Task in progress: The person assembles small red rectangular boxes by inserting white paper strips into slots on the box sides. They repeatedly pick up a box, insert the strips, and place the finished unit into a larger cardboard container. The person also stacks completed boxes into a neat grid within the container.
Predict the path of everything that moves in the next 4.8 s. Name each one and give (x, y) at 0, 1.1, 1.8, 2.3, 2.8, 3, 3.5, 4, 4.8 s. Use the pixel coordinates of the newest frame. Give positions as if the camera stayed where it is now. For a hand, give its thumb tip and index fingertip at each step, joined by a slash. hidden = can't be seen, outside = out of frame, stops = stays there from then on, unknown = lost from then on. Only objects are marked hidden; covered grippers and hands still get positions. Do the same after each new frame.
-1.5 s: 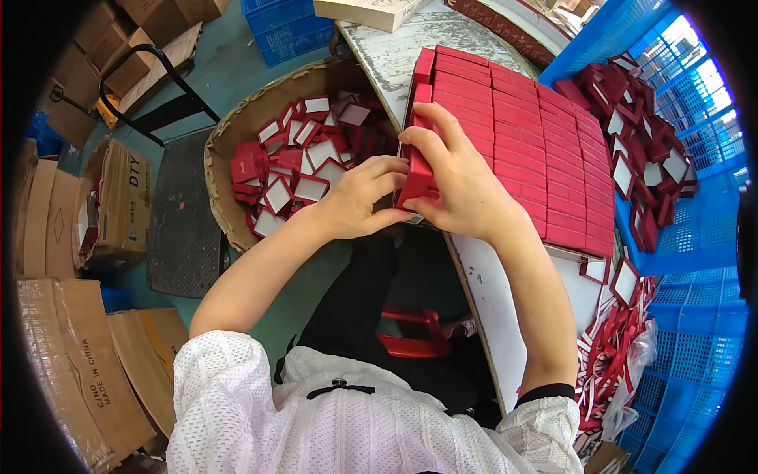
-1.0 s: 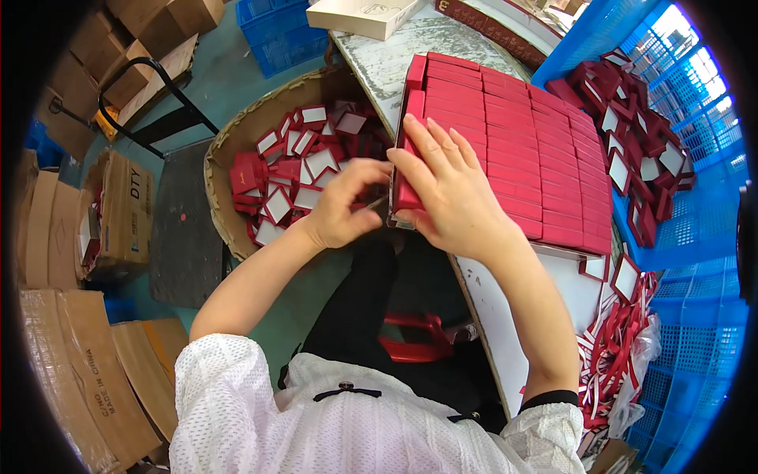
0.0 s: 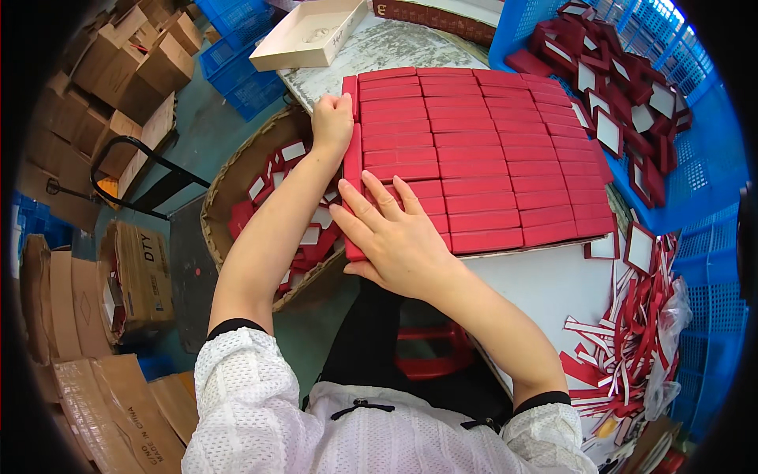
cardboard tray packed with red boxes: (474, 160) (474, 160) (474, 160) (474, 160) (472, 166) (434, 154) (376, 92) (379, 86) (460, 219)
small red box lid: (354, 243) (354, 243) (354, 243) (354, 243) (345, 225) (285, 214) (248, 163) (267, 145) (260, 163)
right hand: (355, 269)/(341, 212) (512, 171)/(543, 134) (513, 86)/(540, 57) (553, 147)/(566, 118) (594, 226)/(594, 210) (546, 236)/(560, 208) (469, 99)/(482, 93) (474, 87)/(485, 84) (468, 21)/(472, 3)

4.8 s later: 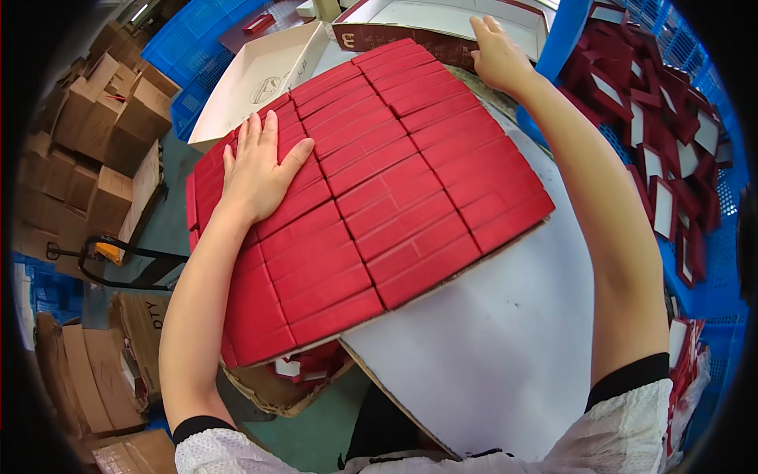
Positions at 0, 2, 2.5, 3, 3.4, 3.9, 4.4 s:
maroon cardboard tray with white interior: (438, 30) (451, 351) (477, 384) (508, 466) stops
red ribbon strip: hidden hidden hidden (614, 461) outside outside outside
left hand: (308, 146)/(263, 114) (194, 362)/(216, 336) (357, 467)/(330, 472) outside outside outside outside
right hand: (473, 46)/(476, 17) (575, 427)/(589, 431) outside (607, 467)/(615, 464) outside outside outside

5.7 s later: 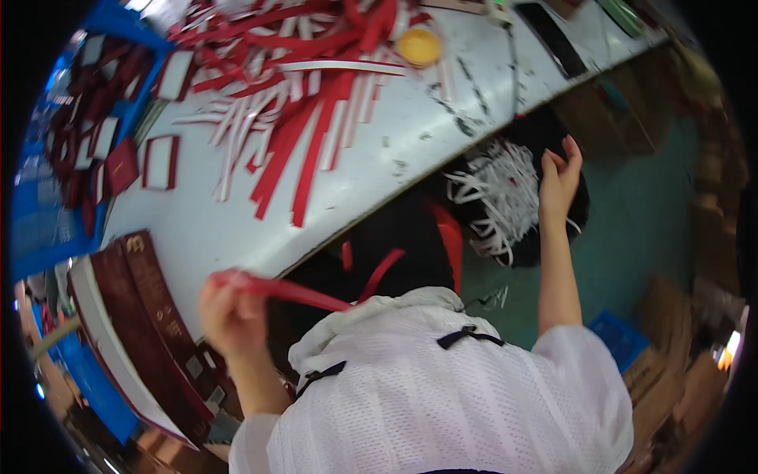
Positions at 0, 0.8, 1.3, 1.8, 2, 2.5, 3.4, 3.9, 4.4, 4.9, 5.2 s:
red box lid with gold lettering: (160, 162) (178, 138) (280, 192) (250, 206) (250, 210) (252, 205) (261, 206) (238, 183) (267, 197) (261, 181) (267, 188)
red ribbon strip: (310, 296) (383, 240) (387, 222) (328, 233) (327, 236) (318, 231) (319, 195) (308, 201) (303, 200) (303, 192) (293, 201)
left hand: (227, 283)/(237, 287) (160, 170)/(172, 161) (216, 222)/(262, 178) (212, 217)/(238, 177) (215, 225)/(246, 185) (273, 218)/(254, 183) (195, 239)/(201, 214) (216, 211)/(239, 171) (198, 216)/(218, 192) (206, 203)/(234, 173) (205, 211)/(229, 182)
right hand: (548, 162)/(560, 147) (376, 220)/(361, 237) (344, 141)/(364, 126) (342, 234)/(351, 239) (340, 237)/(364, 246) (344, 240)/(361, 244) (357, 174)/(333, 161) (351, 189)/(335, 171) (360, 162)/(340, 145) (369, 168)/(351, 149) (355, 156)/(338, 137)

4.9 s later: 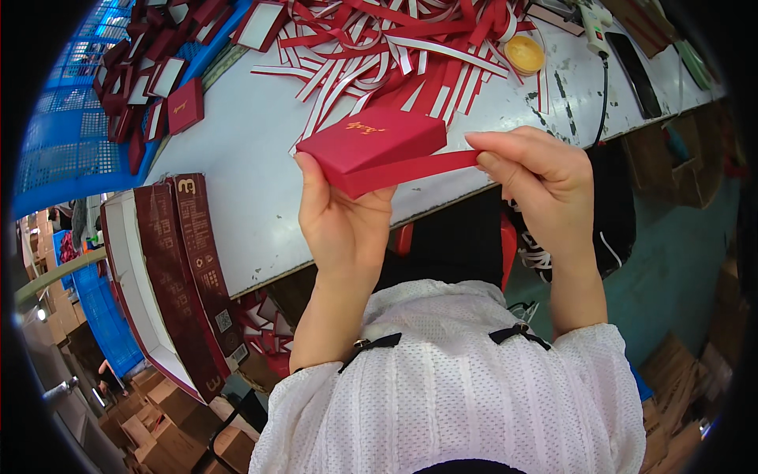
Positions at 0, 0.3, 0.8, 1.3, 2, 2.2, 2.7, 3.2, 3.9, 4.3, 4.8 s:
red box lid with gold lettering: (371, 147) (377, 156) (369, 153) (376, 166) (400, 185) (398, 188) (389, 191) (378, 233) (134, 224) (127, 223) (127, 223)
red ribbon strip: (415, 168) (404, 175) (401, 178) (397, 190) (440, 196) (436, 199) (425, 188) (385, 245) (136, 224) (128, 223) (128, 223)
red ribbon strip: hidden hidden hidden hidden hidden hidden hidden (425, 48) (465, 84) (400, 180) (429, 196)
white backing paper strip: hidden hidden hidden hidden hidden hidden hidden (425, 48) (432, 90) (430, 135) (425, 198)
left hand: (298, 157)/(340, 132) (296, 165)/(336, 140) (292, 167)/(325, 146) (287, 176)/(325, 154) (358, 162)/(404, 141) (359, 165)/(402, 145) (335, 183)/(367, 156) (345, 239)/(346, 239) (121, 233)/(126, 225) (400, 216)/(372, 237) (431, 204)/(451, 212)
right hand: (482, 161)/(470, 137) (472, 146)/(461, 123) (476, 158)/(470, 136) (467, 156)/(456, 129) (456, 180)/(462, 166) (449, 190)/(460, 153) (423, 203)/(420, 217) (462, 76)/(454, 61) (478, 86)/(468, 68) (425, 263)/(423, 254) (466, 217)/(468, 198)

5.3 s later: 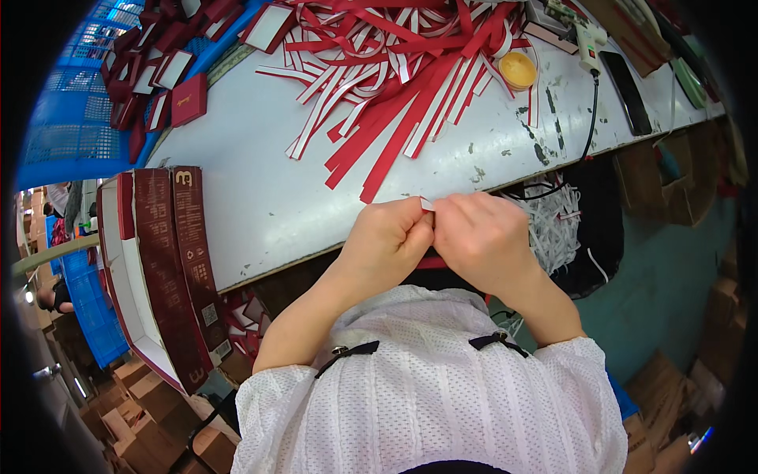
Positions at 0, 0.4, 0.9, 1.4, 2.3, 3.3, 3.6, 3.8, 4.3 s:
red box lid with gold lettering: (269, 27) (269, 27) (269, 27) (267, 29) (394, 257) (373, 192) (363, 185) (361, 186) (335, 184)
red ribbon strip: (428, 207) (374, 221) (373, 208) (541, 264) (448, 155) (420, 236) (412, 225) (409, 220) (397, 213)
white backing paper strip: (426, 204) (547, 205) hidden hidden hidden hidden hidden hidden hidden
left hand: (423, 215)/(424, 228) (261, 235)/(274, 240) (360, 217)/(388, 207) (281, 46)/(269, 37) (321, 200)/(387, 223) (368, 232)/(387, 197) (359, 200)/(374, 176) (354, 202)/(367, 172) (304, 201)/(322, 173)
right hand: (447, 225)/(451, 214) (600, 209)/(596, 196) (433, 241)/(452, 186) (687, 220)/(643, 235) (435, 213)/(450, 199) (442, 257)/(470, 269) (440, 248)/(458, 257) (437, 234)/(453, 247) (442, 198)/(442, 184)

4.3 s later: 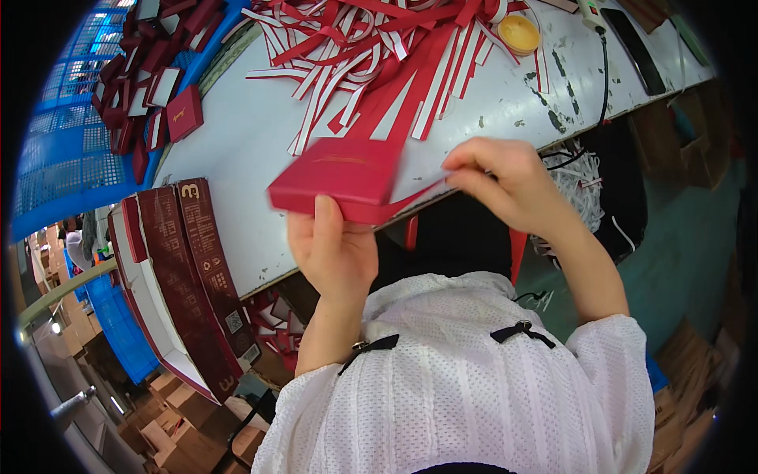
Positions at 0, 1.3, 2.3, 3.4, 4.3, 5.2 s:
red box lid with gold lettering: (338, 179) (370, 160) (385, 181) (374, 153) (363, 190) (375, 191)
red ribbon strip: (409, 201) (405, 183) (402, 197) (408, 182) (369, 191) (382, 193)
left hand: (307, 201)/(322, 169) (286, 184)/(316, 158) (294, 197)/(332, 174) (294, 179)/(326, 151) (362, 202)/(340, 177) (354, 209)/(350, 202)
right hand: (457, 179)/(454, 164) (485, 161)/(474, 145) (464, 158)/(454, 146) (485, 152)/(481, 136) (403, 166)/(393, 157) (409, 162)/(416, 151)

